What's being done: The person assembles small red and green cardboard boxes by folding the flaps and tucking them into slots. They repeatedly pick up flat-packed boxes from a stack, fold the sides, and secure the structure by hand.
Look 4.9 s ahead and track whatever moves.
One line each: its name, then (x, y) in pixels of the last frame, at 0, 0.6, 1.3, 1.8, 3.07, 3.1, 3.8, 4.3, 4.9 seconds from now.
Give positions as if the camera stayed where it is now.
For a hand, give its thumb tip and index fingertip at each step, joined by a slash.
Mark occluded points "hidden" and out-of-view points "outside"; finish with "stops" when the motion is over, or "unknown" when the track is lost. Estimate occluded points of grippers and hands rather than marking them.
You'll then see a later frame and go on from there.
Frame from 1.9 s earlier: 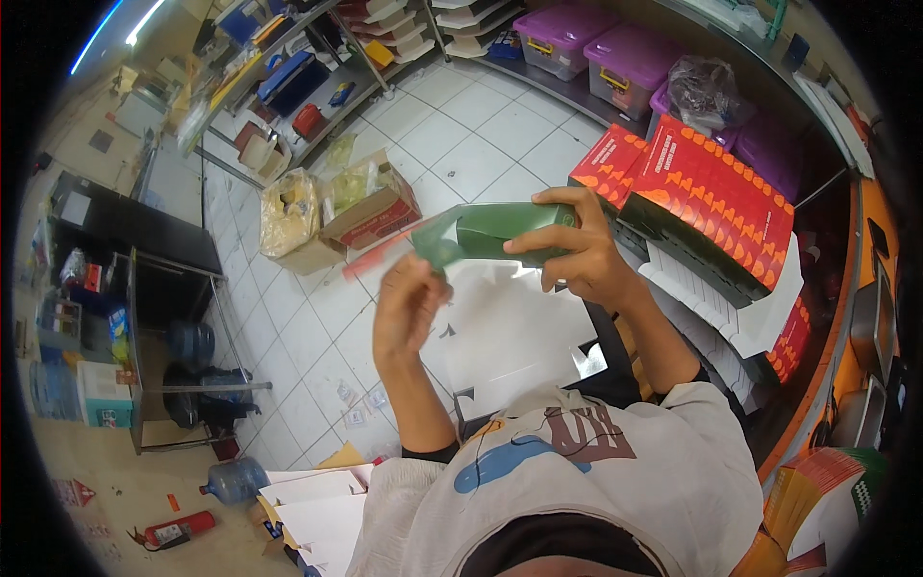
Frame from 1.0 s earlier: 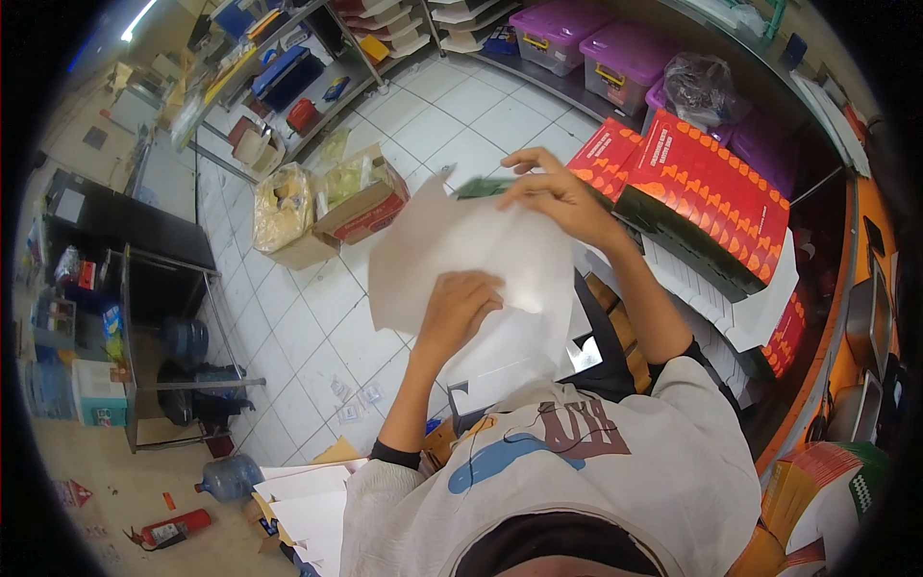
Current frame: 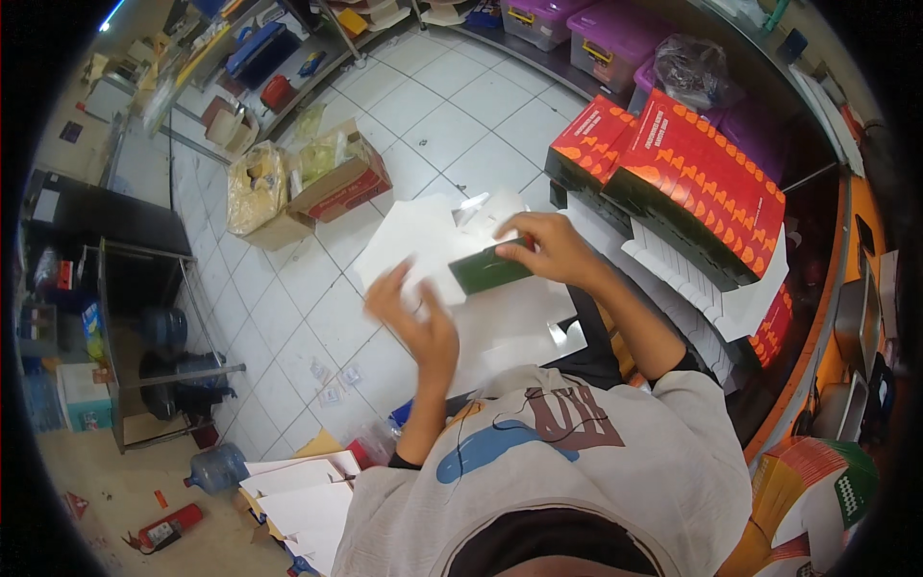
red and green cardboard box with white inside: (447, 252) (451, 244) (450, 230) (454, 230) (463, 257) (467, 258) (495, 256) (503, 255) (494, 251)
left hand: (418, 282)/(397, 263) (441, 290)/(405, 269) (454, 292)/(445, 277) (471, 298)/(461, 286) (480, 318)/(440, 299) (483, 322)/(442, 301) (502, 318)/(461, 301) (489, 335)/(461, 293) (495, 316)/(487, 299)
right hand: (501, 250)/(518, 243) (510, 247)/(540, 255) (492, 280)/(529, 293) (475, 294)/(515, 300) (501, 308)/(512, 304) (501, 310)/(511, 306) (503, 316)/(502, 308) (524, 333)/(519, 312) (514, 318)/(498, 300)

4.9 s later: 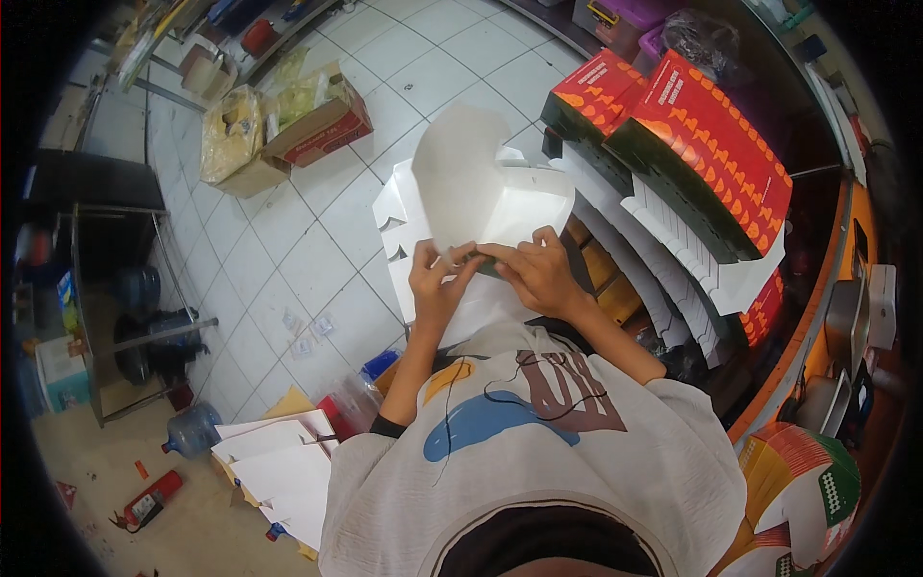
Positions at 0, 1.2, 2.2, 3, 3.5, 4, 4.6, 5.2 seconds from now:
red and green cardboard box with white inside: (483, 195) (460, 182) (814, 263) (765, 247) (762, 248) (759, 247) (755, 235) (748, 230)
left hand: (479, 265)/(473, 247) (414, 253)/(397, 256) (762, 222)/(776, 162) (731, 224)/(753, 178) unknown
right hand: (502, 268)/(486, 247) (505, 241)/(487, 184) (759, 277)/(790, 308) (728, 249)/(731, 257) (726, 246)/(728, 258) (729, 245)/(730, 255) (717, 248)/(720, 250) (712, 246)/(707, 246)

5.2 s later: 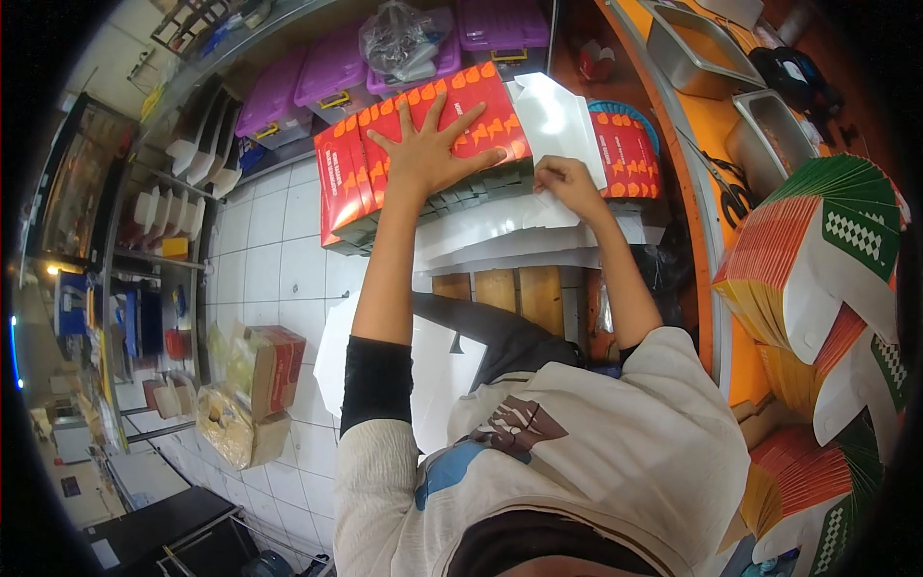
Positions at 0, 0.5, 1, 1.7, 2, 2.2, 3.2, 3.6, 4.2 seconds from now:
red and green cardboard box with white inside: (428, 375) (428, 375) (428, 375) (428, 375) (428, 375) (386, 379) (324, 406) (297, 454) (290, 440)
left hand: (500, 162)/(475, 109) (515, 375)/(516, 298) (285, 441)/(262, 426) (425, 435)/(397, 449) (429, 434)/(399, 446) (429, 429)/(396, 446) (346, 413)/(349, 391) (289, 470)/(289, 452) (283, 445)/(289, 427)
right hand: (536, 177)/(533, 181) (475, 270)/(472, 256) (432, 349)/(429, 305) (445, 355)/(437, 314) (442, 351)/(428, 318) (430, 350)/(421, 323) (391, 420)/(364, 408) (348, 427)/(316, 436) (334, 445)/(311, 448)

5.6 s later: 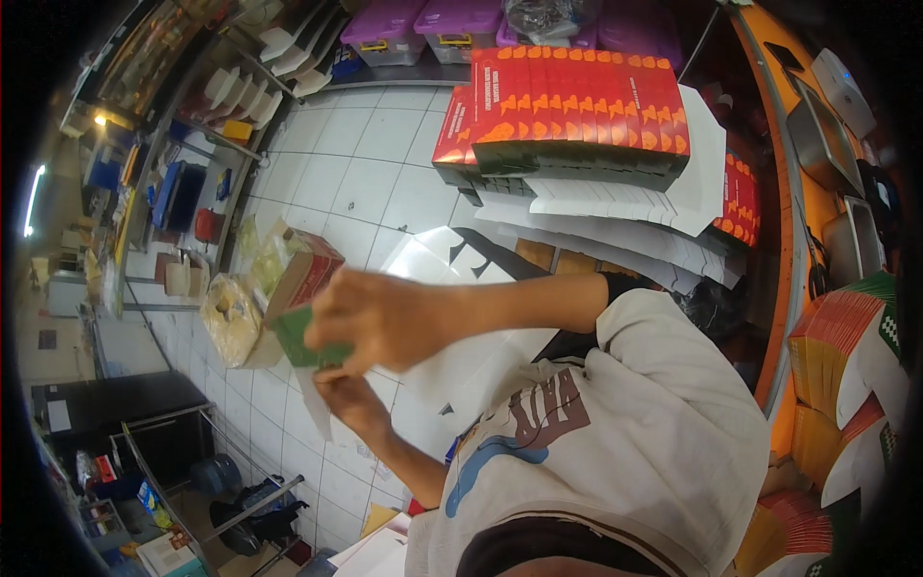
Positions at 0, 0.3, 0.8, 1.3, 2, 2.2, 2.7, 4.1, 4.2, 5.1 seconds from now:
red and green cardboard box with white inside: (314, 343) (339, 350) (392, 350) (365, 327) (370, 304) (376, 304) (691, 99) (711, 147) (712, 147) (684, 139)
left hand: (349, 388)/(333, 363) (403, 373)/(397, 364) (401, 361)/(402, 347) (358, 385)/(335, 383) (440, 359)/(389, 331) (454, 383)/(367, 352) (412, 215)/(389, 147) (652, 158)/(645, 108) unknown
right hand: (362, 362)/(352, 369) (346, 315)/(332, 309) (403, 349)/(400, 328) (400, 309)/(435, 301) (415, 350)/(452, 340) (423, 399)/(410, 361) (728, 247)/(742, 212) (668, 168)/(684, 171) (670, 168)/(684, 167) (680, 199)/(693, 184)

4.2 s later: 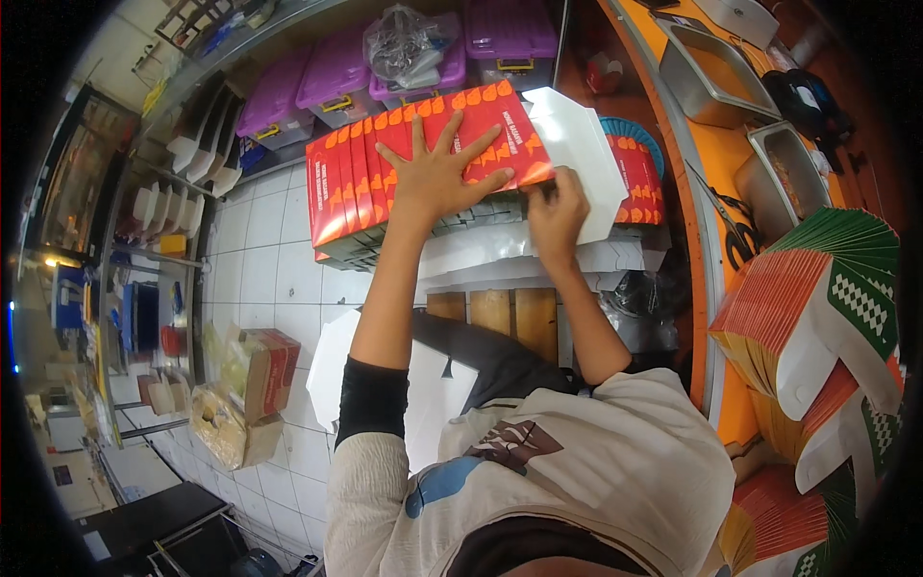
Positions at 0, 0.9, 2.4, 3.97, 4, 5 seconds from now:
red and green cardboard box with white inside: (557, 151) (526, 156) stops
red and green cardboard box with white inside: (424, 387) (424, 387) (300, 452) (263, 455) (253, 457) (246, 461)
right hand: (533, 183)/(547, 176) (561, 206)/(569, 185) (374, 435)/(355, 433) (324, 458)/(298, 462) (321, 457)/(296, 466) (286, 417)/(284, 422)

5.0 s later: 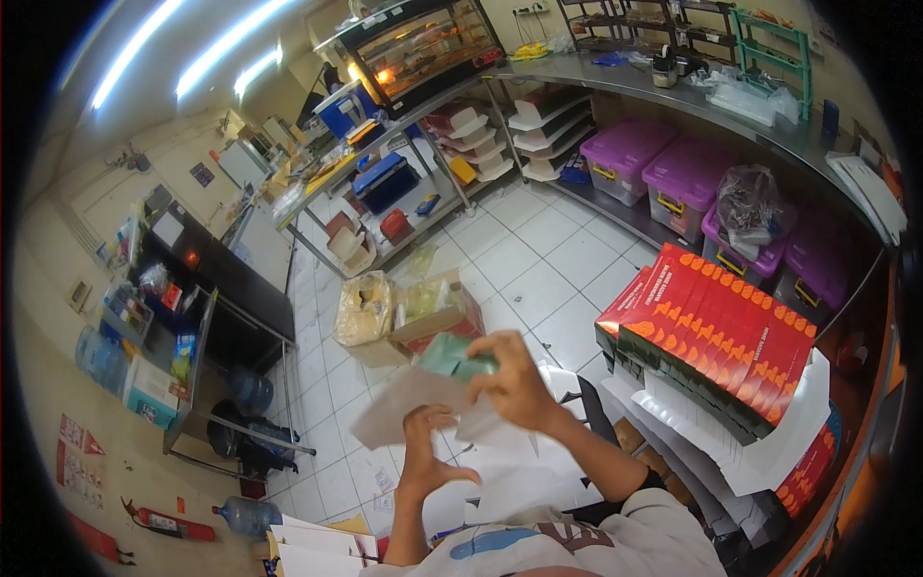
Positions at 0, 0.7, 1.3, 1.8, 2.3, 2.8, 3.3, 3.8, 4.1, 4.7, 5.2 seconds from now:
red and green cardboard box with white inside: (430, 387) (467, 433) (436, 422) (439, 445) (435, 402) (437, 421) (453, 434) (441, 433) (456, 433) (461, 463) (454, 455)
left hand: (474, 453)/(454, 420) (468, 459)/(469, 460) (454, 432)/(463, 428) (458, 440)/(460, 425) (415, 429)/(393, 417) (431, 442)/(415, 429) (479, 484)/(438, 458) (454, 488)/(413, 466) (460, 487)/(417, 464) (436, 492)/(432, 465) (434, 493)/(422, 469)
right hand: (481, 391)/(476, 393) (477, 442)/(470, 401) (473, 431)/(483, 423) (476, 438)/(481, 423) (477, 406)/(501, 413) (467, 429)/(489, 436) (458, 471)/(485, 482) (462, 487)/(464, 452) (478, 481)/(494, 469) (491, 483)/(517, 476) (483, 483)/(513, 483)

